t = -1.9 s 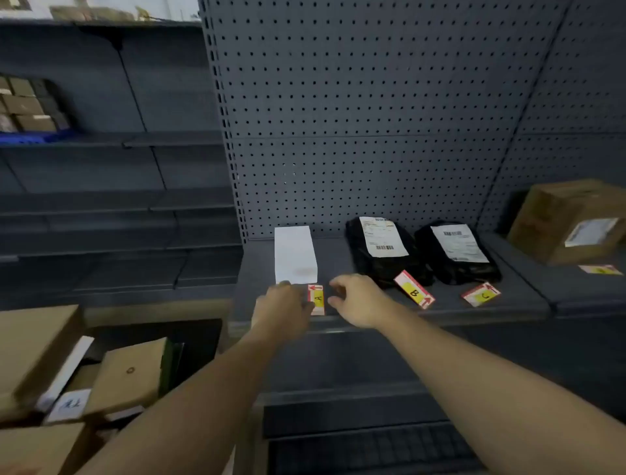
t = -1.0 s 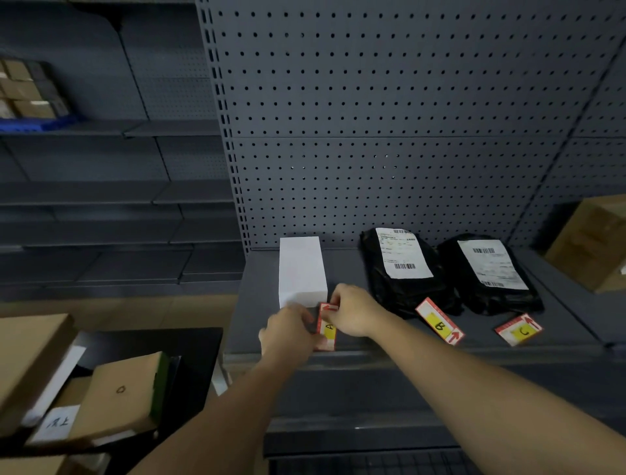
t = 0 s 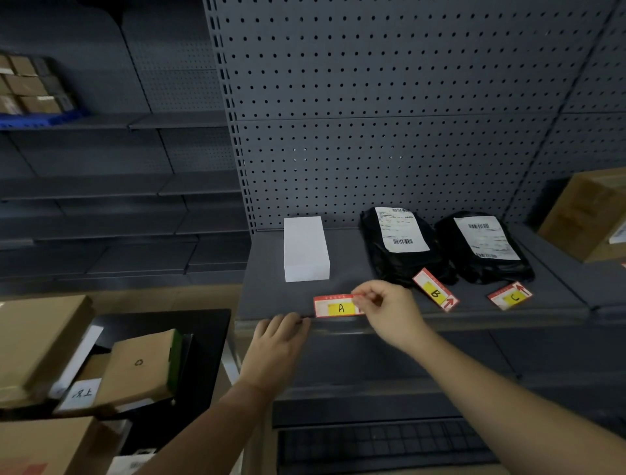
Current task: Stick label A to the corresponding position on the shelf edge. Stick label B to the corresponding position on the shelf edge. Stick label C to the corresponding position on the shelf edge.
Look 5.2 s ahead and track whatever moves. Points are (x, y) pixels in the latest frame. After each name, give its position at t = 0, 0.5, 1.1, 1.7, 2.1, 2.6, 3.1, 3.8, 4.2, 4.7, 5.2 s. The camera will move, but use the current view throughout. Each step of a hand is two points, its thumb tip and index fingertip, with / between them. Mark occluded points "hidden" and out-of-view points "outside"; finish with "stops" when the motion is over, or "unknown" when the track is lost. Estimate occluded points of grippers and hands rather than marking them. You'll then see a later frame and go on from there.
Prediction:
red and yellow label A: (338, 306) (312, 319) (316, 326) stops
red and yellow label B: (435, 289) (435, 289) (435, 289) (438, 288) (433, 288) (440, 297) (440, 314) (438, 319) (441, 320) (449, 320) (449, 320)
left hand: (293, 355)/(304, 322) (300, 354)/(307, 331) (298, 355)/(308, 331) (412, 348)/(414, 323) (413, 342)/(420, 317) (419, 347)/(426, 319) (416, 366)/(428, 327) (418, 360)/(429, 326) (420, 358)/(430, 323) (457, 347)/(463, 319) (529, 336)/(525, 313)
right hand: (356, 298)/(351, 297) (325, 309)/(322, 312) (334, 320)/(330, 319) (455, 296)/(456, 288) (447, 293)/(447, 292) (461, 296)/(461, 297) (459, 310)/(460, 314) (457, 310)/(457, 316) (461, 314)/(454, 313) (533, 291)/(524, 281) (534, 289)/(515, 276)

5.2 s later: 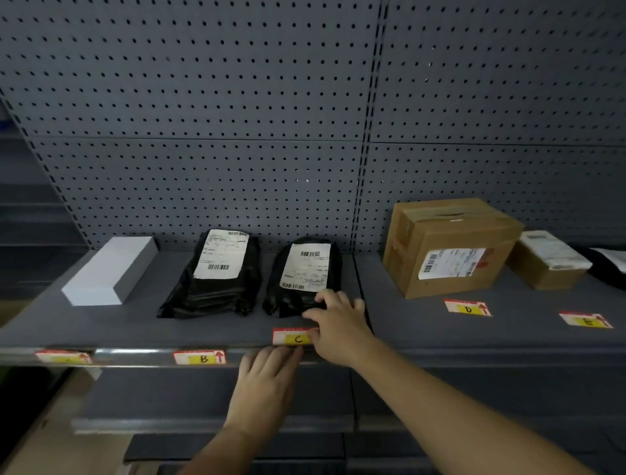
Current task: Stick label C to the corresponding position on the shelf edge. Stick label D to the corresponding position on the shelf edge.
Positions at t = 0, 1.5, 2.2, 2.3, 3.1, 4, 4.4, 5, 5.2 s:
red and yellow label C: (294, 337) (313, 337) (305, 356) (306, 358) (316, 355) stops
red and yellow label D: (468, 308) (468, 308) (468, 308) (468, 308) (468, 308) (471, 308) (467, 307) (479, 301) (493, 305)
left hand: (291, 380)/(299, 352) (293, 398)/(308, 363) (291, 405)/(311, 366) (290, 405)/(310, 367) (295, 384)/(308, 359) (479, 367)/(486, 348) (478, 361)/(490, 347) (481, 365)/(494, 351) (477, 371)/(491, 353)
right hand: (309, 326)/(304, 311) (331, 333)/(331, 336) (319, 347)/(315, 351) (325, 355)/(318, 358) (342, 353)/(338, 344) (495, 306)/(492, 300) (487, 307)/(484, 294) (496, 303)/(500, 303) (515, 303)/(516, 305)

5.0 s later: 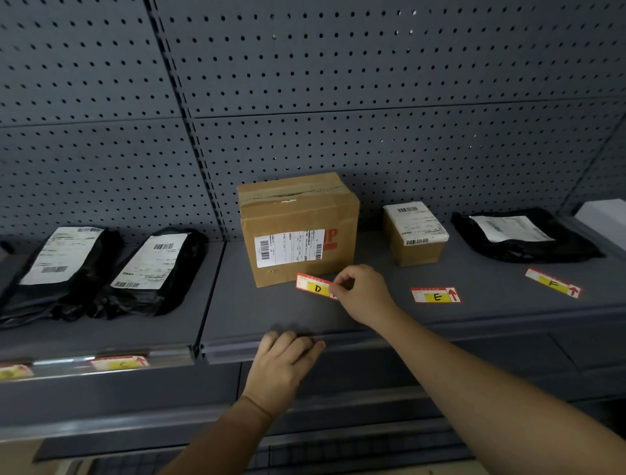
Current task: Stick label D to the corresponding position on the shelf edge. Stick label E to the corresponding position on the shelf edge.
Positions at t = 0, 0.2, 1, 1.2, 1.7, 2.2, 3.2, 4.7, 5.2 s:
red and yellow label D: (317, 286) (316, 291) (312, 340) (313, 344) (313, 344) (321, 344) (298, 349) stops
red and yellow label E: (435, 295) (435, 295) (435, 295) (435, 295) (435, 295) (435, 295) (434, 296) (460, 316) (447, 331)
left hand: (303, 354)/(319, 338) (303, 360)/(318, 340) (300, 377)/(315, 348) (301, 379)/(316, 349) (298, 381)/(316, 350) (304, 380)/(320, 348) (433, 343)/(444, 321) (443, 371)/(455, 332) (443, 378)/(456, 336)
right hand: (332, 287)/(335, 287) (336, 288)/(337, 290) (327, 335)/(328, 340) (330, 338)/(330, 343) (331, 341)/(327, 345) (346, 340)/(343, 331) (456, 294)/(454, 281) (489, 310)/(486, 310) (475, 326)/(472, 328)

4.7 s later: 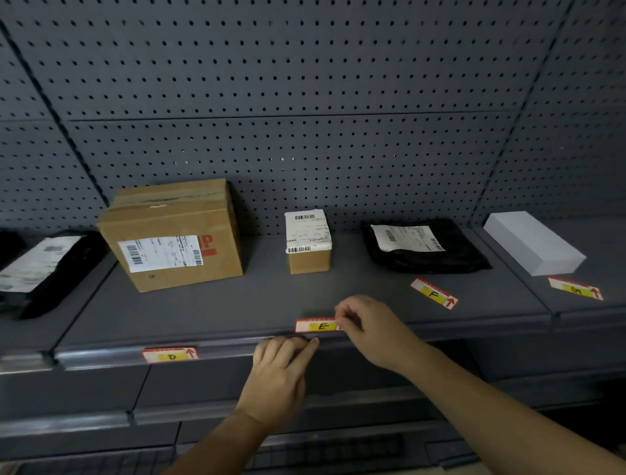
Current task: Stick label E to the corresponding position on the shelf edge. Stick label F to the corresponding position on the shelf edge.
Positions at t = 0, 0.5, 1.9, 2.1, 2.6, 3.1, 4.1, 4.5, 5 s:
red and yellow label E: (319, 325) (316, 341) (326, 338) (309, 344) stops
red and yellow label F: (434, 293) (434, 293) (434, 293) (434, 293) (436, 293) (427, 291) (460, 290) (466, 314) (466, 325)
left hand: (300, 381)/(316, 342) (298, 388)/(315, 346) (337, 363)/(341, 340) (390, 355)/(392, 331) (448, 346)/(450, 325) (450, 334)/(462, 320) (452, 343)/(466, 330) (457, 346)/(468, 331) (458, 345)/(467, 329)
right hand: (339, 320)/(336, 320) (331, 336)/(330, 338) (412, 326)/(408, 312) (444, 309)/(442, 296) (448, 298)/(453, 289) (439, 299)/(454, 286) (484, 287)/(486, 288) (489, 305)/(491, 308) (488, 316)/(489, 319)

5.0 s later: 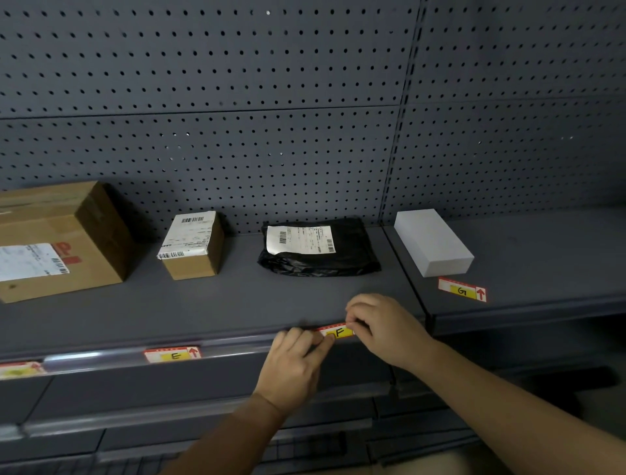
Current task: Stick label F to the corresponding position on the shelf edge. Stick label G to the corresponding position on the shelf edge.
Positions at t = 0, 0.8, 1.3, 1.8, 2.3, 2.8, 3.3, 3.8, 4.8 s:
red and yellow label G: (462, 289) (462, 289) (462, 289) (462, 289) (463, 288) (459, 288) (469, 282) (483, 305) (485, 318)
left hand: (319, 353)/(332, 336) (318, 360)/(332, 339) (315, 360)/(331, 336) (415, 350)/(418, 333) (438, 340)/(456, 315) (444, 334)/(461, 312) (451, 335)/(466, 319) (454, 351)/(465, 324) (464, 322)/(469, 306)
right hand: (349, 323)/(350, 326) (351, 329)/(347, 334) (356, 335)/(349, 329) (445, 306)/(441, 296) (487, 289)/(489, 278) (484, 299)/(488, 289) (491, 285)/(492, 284) (503, 298)/(506, 300) (504, 316)/(501, 313)

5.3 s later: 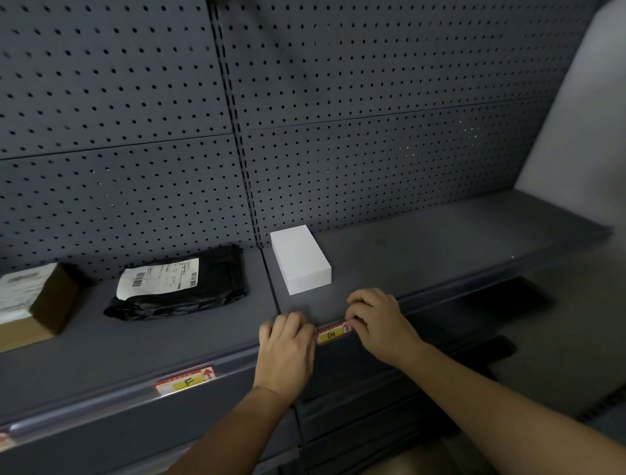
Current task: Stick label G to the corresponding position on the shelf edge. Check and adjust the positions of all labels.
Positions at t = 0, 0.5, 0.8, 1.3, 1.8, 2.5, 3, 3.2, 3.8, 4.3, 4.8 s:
red and yellow label F: (186, 381) (186, 381) (186, 381) (186, 381) (186, 381) (190, 380) (191, 379) (188, 380) (187, 382) (183, 382) (153, 393)
left hand: (310, 340)/(312, 335) (311, 336)/(313, 338) (312, 335)/(314, 336) (311, 336)/(314, 337) (258, 360)/(263, 351) (153, 391)/(155, 387) (157, 391)/(158, 389) (152, 388)/(156, 389) (156, 396)/(154, 394) (154, 395)/(153, 395) (125, 411)/(131, 397)
right hand: (349, 320)/(348, 322) (349, 321)/(349, 326) (350, 322)/(350, 327) (350, 322)/(349, 326) (280, 340)/(280, 335) (202, 372)/(202, 368) (203, 368)/(204, 371) (205, 368)/(205, 371) (203, 369)/(200, 368) (203, 370)/(203, 374) (165, 387)/(167, 383)

